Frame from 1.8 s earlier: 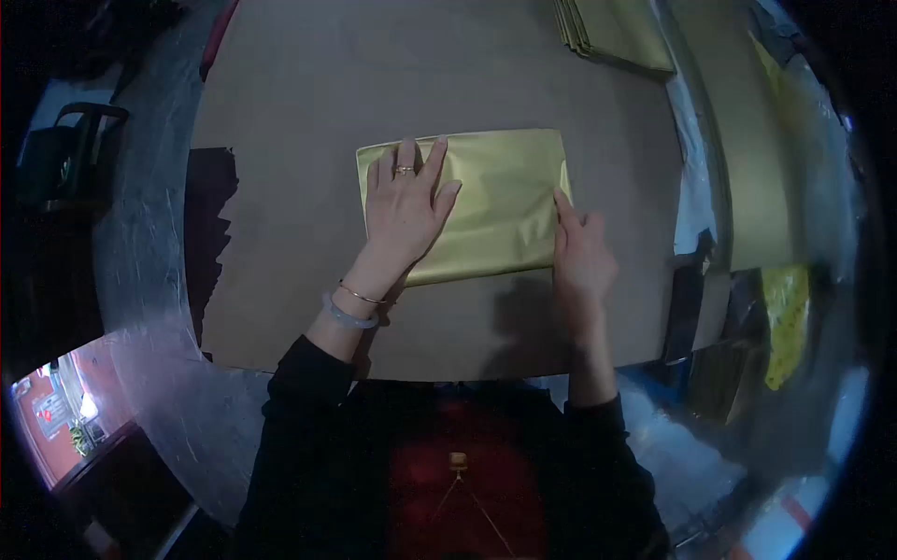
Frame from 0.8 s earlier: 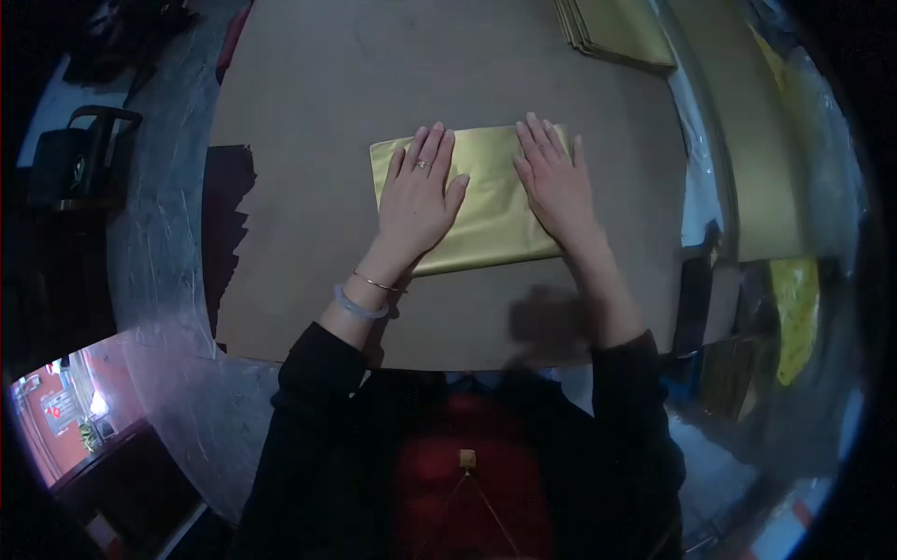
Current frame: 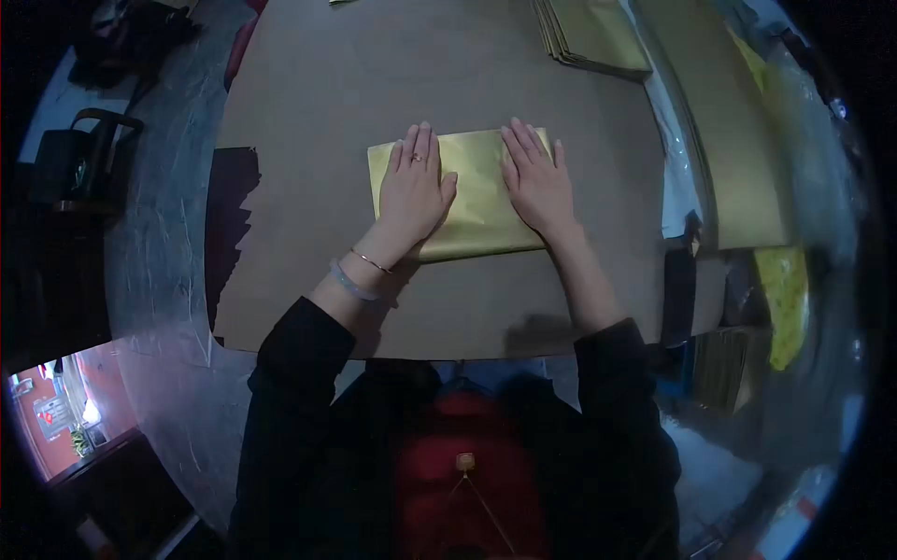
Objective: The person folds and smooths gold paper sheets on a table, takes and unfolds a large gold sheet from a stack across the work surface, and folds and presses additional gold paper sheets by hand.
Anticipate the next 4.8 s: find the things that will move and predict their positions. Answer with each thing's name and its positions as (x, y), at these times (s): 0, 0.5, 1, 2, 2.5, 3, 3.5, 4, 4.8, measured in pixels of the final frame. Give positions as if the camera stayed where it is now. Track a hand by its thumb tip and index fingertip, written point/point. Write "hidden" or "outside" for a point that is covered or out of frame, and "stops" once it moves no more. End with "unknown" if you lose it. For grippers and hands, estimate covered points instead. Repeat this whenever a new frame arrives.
left hand: (453, 173)/(433, 133) (488, 182)/(487, 140) (487, 182)/(486, 140) (529, 213)/(521, 175) (469, 211)/(451, 174) (446, 217)/(421, 178) (443, 216)/(420, 179) (448, 204)/(423, 175) (438, 165)/(404, 133)
right hand: (507, 161)/(510, 130) (511, 158)/(514, 126) (527, 166)/(536, 134) (531, 174)/(537, 142) (533, 174)/(537, 141) (513, 180)/(516, 144) (493, 195)/(506, 161) (532, 192)/(545, 158) (538, 192)/(546, 159)

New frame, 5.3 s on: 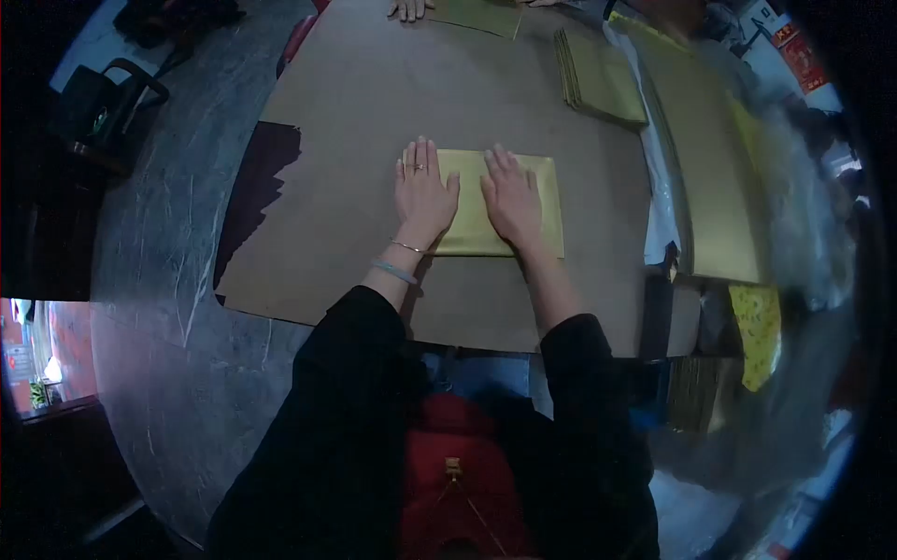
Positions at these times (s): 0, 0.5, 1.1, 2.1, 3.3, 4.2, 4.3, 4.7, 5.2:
small folded gold paper: (485, 202) (483, 201) (479, 200) (455, 131) (291, 163) stops
right hand: (486, 179)/(492, 153) (540, 198)/(557, 175) (543, 193)/(558, 171) (500, 148)/(505, 136) (314, 200)/(329, 184) (688, 269)/(706, 252) (689, 273)/(701, 256) (701, 274)/(702, 264) (703, 271)/(705, 264)

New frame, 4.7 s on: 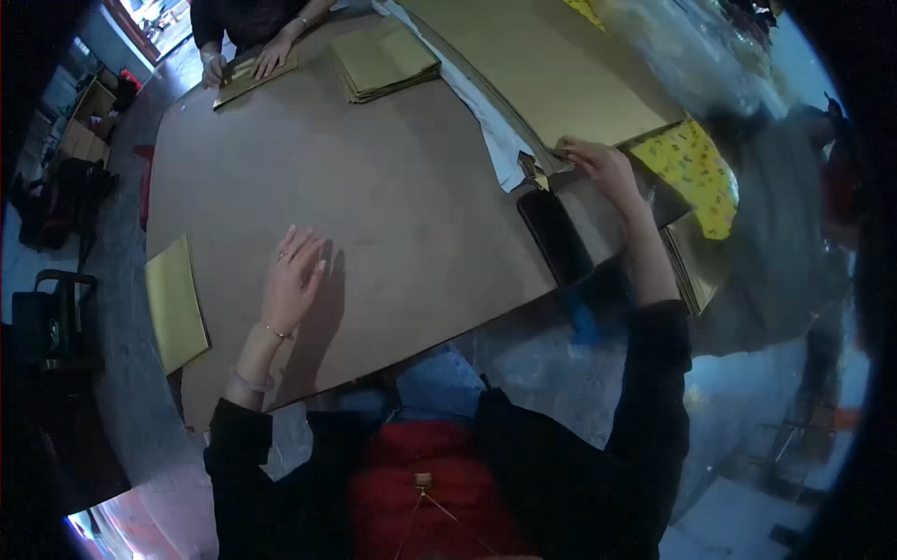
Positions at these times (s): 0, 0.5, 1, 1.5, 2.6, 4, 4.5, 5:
large gold paper sheet: (547, 59) (547, 59) (547, 59) (547, 59) (547, 59) (536, 40) (570, 20) outside
left hand: (316, 263)/(317, 242) (553, 138)/(567, 127) (554, 129)/(552, 128) (554, 128)/(547, 126) (552, 129)/(548, 127) (552, 99)/(578, 88) (563, 7)/outside unknown
right hand: (572, 160)/(568, 149) (575, 156)/(575, 147) (575, 149)/(573, 136) (574, 155)/(574, 146) (572, 157)/(571, 149) (601, 120)/(606, 95) (661, 126)/(674, 100) (750, 171)/(757, 158)

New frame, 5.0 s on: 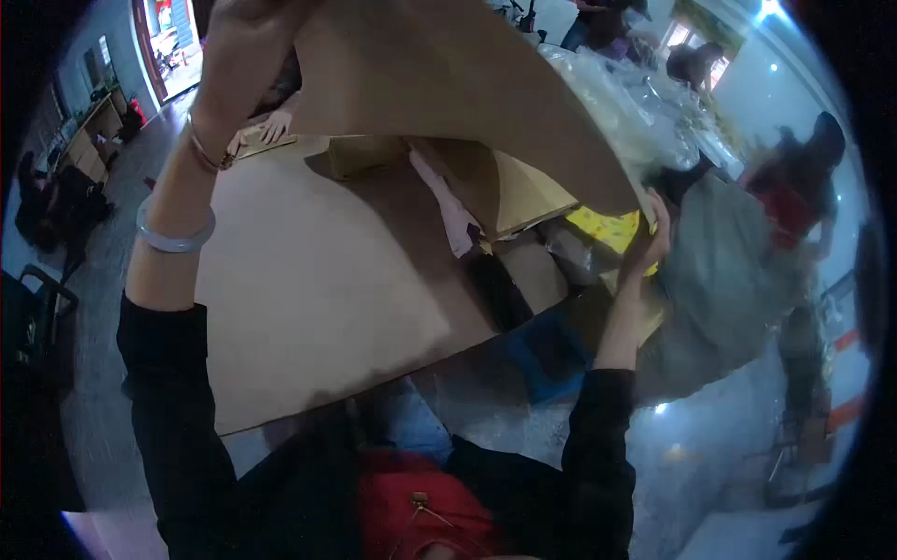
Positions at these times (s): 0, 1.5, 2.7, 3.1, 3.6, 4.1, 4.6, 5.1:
large gold paper sheet: (455, 84) (301, 256) (317, 256) (312, 254) (297, 239) (304, 265) (322, 284) (324, 297)
right hand: (647, 206)/(653, 194) (425, 65)/(432, 60) (407, 72)/(409, 64) (397, 96)/(403, 83) (435, 162)/(428, 155) (449, 242)/(441, 226) (457, 282)/(467, 272) (461, 295)/(467, 276)

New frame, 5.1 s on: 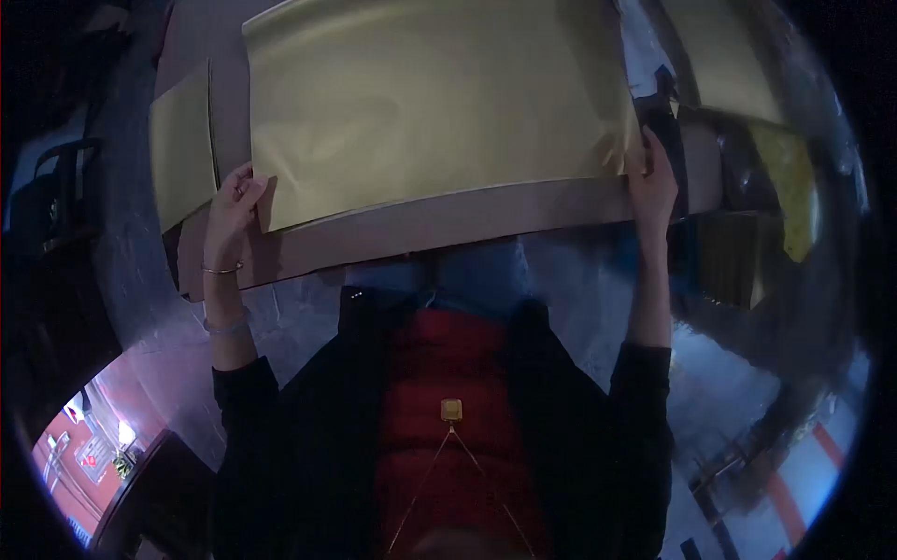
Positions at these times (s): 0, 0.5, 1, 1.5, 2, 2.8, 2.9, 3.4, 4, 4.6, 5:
large gold paper sheet: (437, 95) (431, 98) (424, 99) (415, 92) (417, 90) (418, 92) (418, 94) (419, 91) (442, 92) (455, 82) (452, 80)
left hand: (259, 174)/(259, 165) (269, 190)/(256, 167) (269, 194)/(254, 173) (274, 198)/(258, 177) (276, 199)/(259, 175) (277, 200)/(261, 178) (278, 201)/(263, 178) (275, 200)/(263, 177) (292, 200)/(306, 180) (319, 204)/(307, 180) (319, 204)/(308, 178)
right hand: (629, 153)/(643, 131) (632, 155)/(631, 141) (631, 155)/(630, 142) (633, 153)/(633, 139) (633, 151)/(633, 138) (633, 153)/(632, 140) (632, 152)/(632, 139) (631, 154)/(630, 140) (634, 153)/(636, 139) (646, 162)/(648, 148) (417, 174)/(404, 156)

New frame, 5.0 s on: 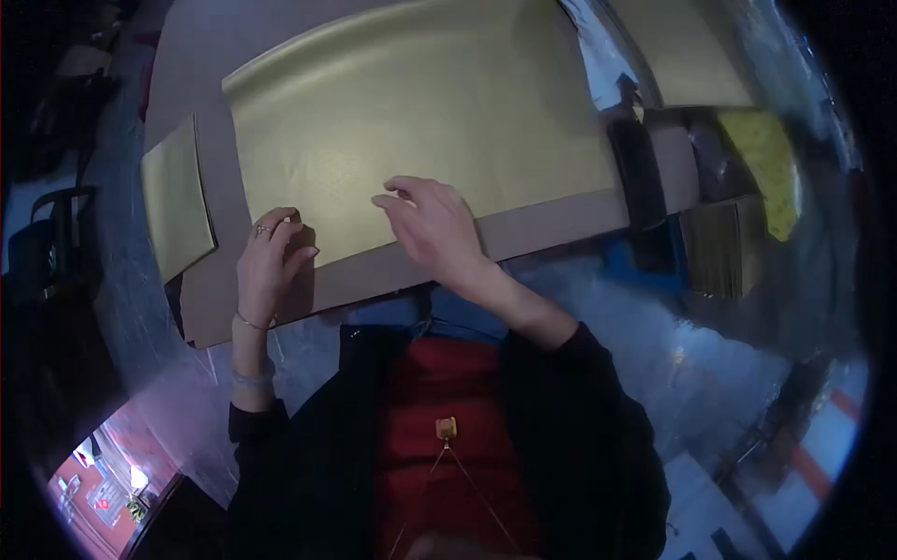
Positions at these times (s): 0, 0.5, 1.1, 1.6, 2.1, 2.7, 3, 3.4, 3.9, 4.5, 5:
large gold paper sheet: (418, 123) (370, 123) (370, 123) (370, 123) (377, 117) (392, 116) (395, 112) (393, 112) (393, 115) (401, 115) (410, 118)
left hand: (309, 251)/(297, 228) (310, 251)/(295, 231) (311, 251)/(295, 229) (310, 253)/(294, 229) (392, 111)/(389, 101) (389, 58)/(380, 35) (391, 55)/(379, 32) (407, 63)/(384, 23) (407, 64)/(376, 19) unknown
right hand: (396, 215)/(382, 200) (511, 186)/(509, 169) (412, 129)/(410, 108) (415, 92)/(415, 72) (412, 95)/(410, 72) (412, 94)/(412, 70) (405, 54)/(403, 39) (398, 35)/(389, 21) (386, 40)/(377, 16) (423, 21)/outside (505, 8)/outside

